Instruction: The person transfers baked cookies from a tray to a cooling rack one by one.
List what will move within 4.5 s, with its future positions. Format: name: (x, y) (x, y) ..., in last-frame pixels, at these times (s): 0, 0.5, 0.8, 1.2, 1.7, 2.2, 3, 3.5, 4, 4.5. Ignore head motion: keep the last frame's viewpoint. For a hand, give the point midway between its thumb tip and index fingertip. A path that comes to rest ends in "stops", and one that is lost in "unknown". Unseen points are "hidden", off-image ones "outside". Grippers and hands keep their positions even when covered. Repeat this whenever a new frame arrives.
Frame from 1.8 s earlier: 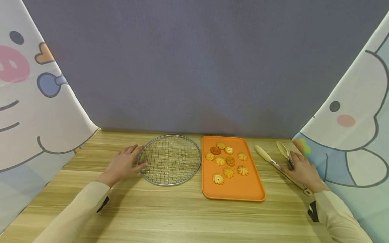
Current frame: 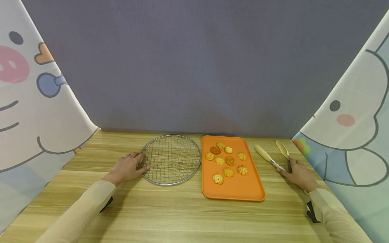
cream-tipped metal tongs: (284, 166) (285, 166) (286, 164) (288, 160) (287, 157) (284, 156) (277, 159) (275, 161) stops
right hand: (288, 166) (289, 165) (291, 165) (293, 164) (290, 159) (288, 157) (279, 160) (275, 162) stops

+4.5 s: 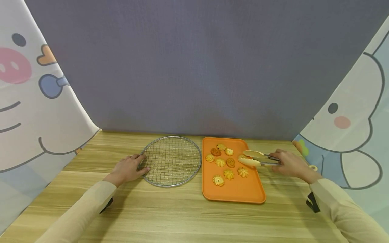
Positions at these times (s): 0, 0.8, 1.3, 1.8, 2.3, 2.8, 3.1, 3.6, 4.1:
cream-tipped metal tongs: (272, 161) (272, 160) (272, 160) (271, 158) (270, 158) (271, 157) (269, 156) (259, 154) (243, 151)
golden flower-shaped cookie: (243, 157) (243, 157) (243, 157) (243, 156) (243, 156) (243, 155) (241, 154) (231, 151) (217, 149)
right hand: (275, 165) (273, 164) (274, 164) (273, 162) (271, 163) (273, 162) (271, 160) (261, 157) (244, 153)

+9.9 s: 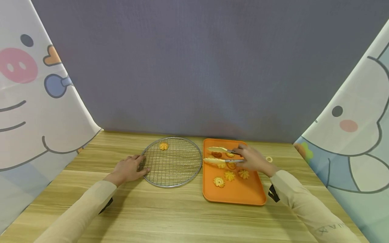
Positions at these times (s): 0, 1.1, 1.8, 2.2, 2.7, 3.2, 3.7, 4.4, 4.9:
cream-tipped metal tongs: (235, 157) (237, 160) (238, 160) (238, 159) (233, 156) (222, 154) (207, 151) (199, 146) (197, 145)
golden swirl cookie: (211, 159) (211, 159) (211, 158) (211, 157) (206, 154) (195, 153) (183, 151) (178, 145) (176, 143)
right hand: (234, 160) (238, 164) (237, 164) (238, 162) (234, 159) (221, 157) (206, 153) (198, 148) (195, 148)

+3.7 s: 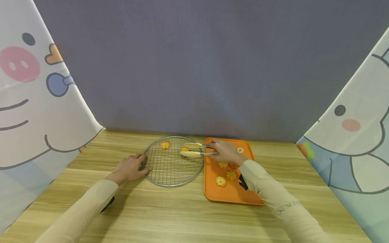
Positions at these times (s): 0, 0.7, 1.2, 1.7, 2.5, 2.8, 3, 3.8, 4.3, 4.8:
cream-tipped metal tongs: (208, 150) (201, 145) (199, 144) (198, 145) (199, 144) (203, 145) (207, 146) (228, 149) (238, 152) (241, 154)
golden swirl cookie: (185, 150) (179, 144) stops
right hand: (207, 153) (200, 147) (197, 147) (196, 147) (198, 146) (202, 147) (205, 148) (227, 152) (238, 155) (242, 157)

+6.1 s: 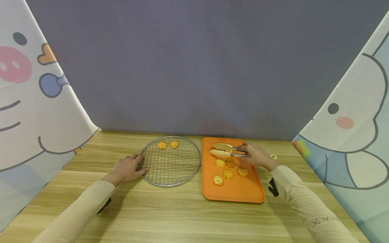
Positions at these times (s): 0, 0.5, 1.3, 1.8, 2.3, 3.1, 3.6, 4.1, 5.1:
cream-tipped metal tongs: (239, 153) (233, 149) (211, 148) (207, 147) (206, 147) (214, 144) (227, 146) (240, 148) (244, 149)
dark brown cookie: (215, 149) (209, 146) (188, 146) (185, 146) stops
right hand: (240, 155) (233, 152) (211, 151) (205, 149) (205, 149) (210, 146) (226, 149) (240, 151) (245, 153)

